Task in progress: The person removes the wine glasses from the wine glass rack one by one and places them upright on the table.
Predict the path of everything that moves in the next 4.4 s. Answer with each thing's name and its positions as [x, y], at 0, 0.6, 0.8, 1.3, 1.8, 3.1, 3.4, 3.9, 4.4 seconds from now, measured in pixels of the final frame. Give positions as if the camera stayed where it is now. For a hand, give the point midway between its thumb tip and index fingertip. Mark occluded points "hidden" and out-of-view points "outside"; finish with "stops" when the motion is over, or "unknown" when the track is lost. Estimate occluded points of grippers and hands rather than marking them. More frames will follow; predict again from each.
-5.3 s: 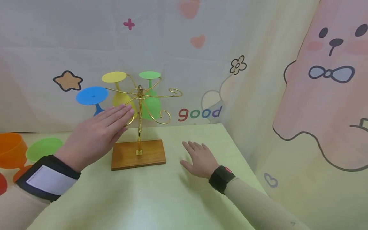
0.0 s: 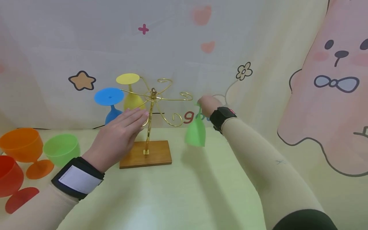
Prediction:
green plastic wine glass: hidden [188, 151] [179, 156] [164, 161] [157, 157] [150, 165] [124, 168] [75, 176] [47, 183]

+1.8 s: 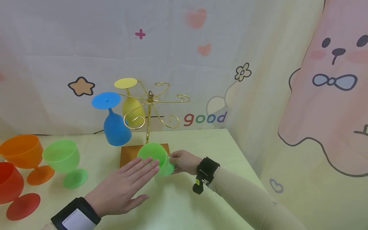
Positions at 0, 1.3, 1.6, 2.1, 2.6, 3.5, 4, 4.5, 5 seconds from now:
green plastic wine glass: [156, 160] [146, 168] [121, 171] [72, 180] [44, 188] [40, 190] [37, 188] stops
left hand: [158, 178] [146, 175] [124, 176] [81, 185] [53, 191] [58, 181] [91, 174] [118, 189] [117, 192]
right hand: [170, 158] [166, 158] [173, 153] [183, 150] [185, 149] [186, 148] [190, 139] [179, 126] [165, 123]

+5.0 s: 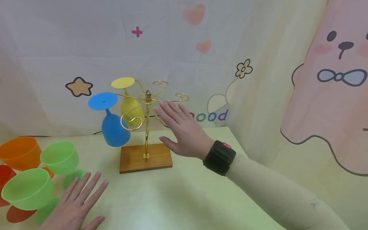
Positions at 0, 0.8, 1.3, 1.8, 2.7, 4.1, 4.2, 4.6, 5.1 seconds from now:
blue plastic wine glass: [113, 125] [113, 125] [113, 125] [113, 125] [116, 127] [131, 123] [132, 124] [130, 132] [120, 138]
left hand: [116, 194] [119, 192] [115, 133] [123, 108] [119, 108] [131, 100] [130, 101] [127, 107] [117, 112]

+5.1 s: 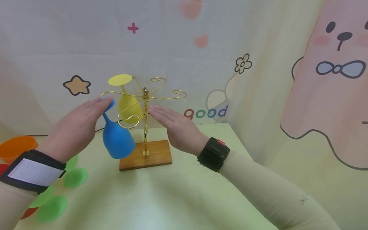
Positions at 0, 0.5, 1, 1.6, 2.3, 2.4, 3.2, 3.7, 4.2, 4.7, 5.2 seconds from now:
blue plastic wine glass: [117, 135] [114, 154] [128, 174] [141, 182] [144, 178] [145, 178] [140, 175] [138, 175] [141, 169] [174, 148] [210, 137]
left hand: [114, 109] [109, 124] [123, 142] [126, 154] [139, 180] [141, 182] [140, 181] [141, 180] [143, 174] [132, 166] [127, 168]
right hand: [164, 117] [165, 117] [179, 123] [179, 136] [171, 151] [167, 154] [150, 170] [154, 175] [160, 170] [188, 150] [217, 135]

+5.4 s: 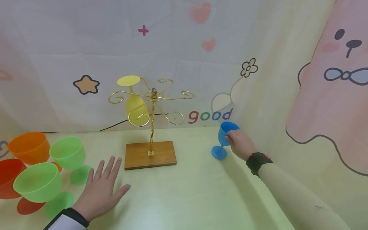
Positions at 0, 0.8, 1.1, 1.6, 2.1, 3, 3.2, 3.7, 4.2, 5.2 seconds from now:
right hand: [226, 137] [225, 139] [224, 138] [206, 121] [179, 123] [170, 121] [171, 119] stops

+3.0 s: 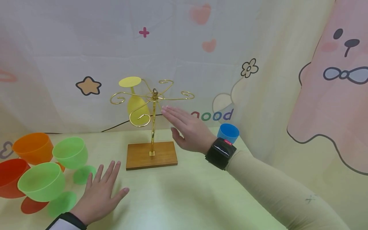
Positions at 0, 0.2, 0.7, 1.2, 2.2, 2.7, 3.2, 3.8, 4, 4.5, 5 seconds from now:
yellow plastic wine glass: [137, 105] [137, 105] [137, 105] [137, 105] [134, 107] [139, 105] [141, 108] [122, 113] [116, 118] [118, 130] [120, 150]
left hand: [131, 170] [131, 163] [115, 102] [129, 86] [135, 85] [138, 85] [145, 84] [122, 93] [114, 97] [117, 110] [121, 126]

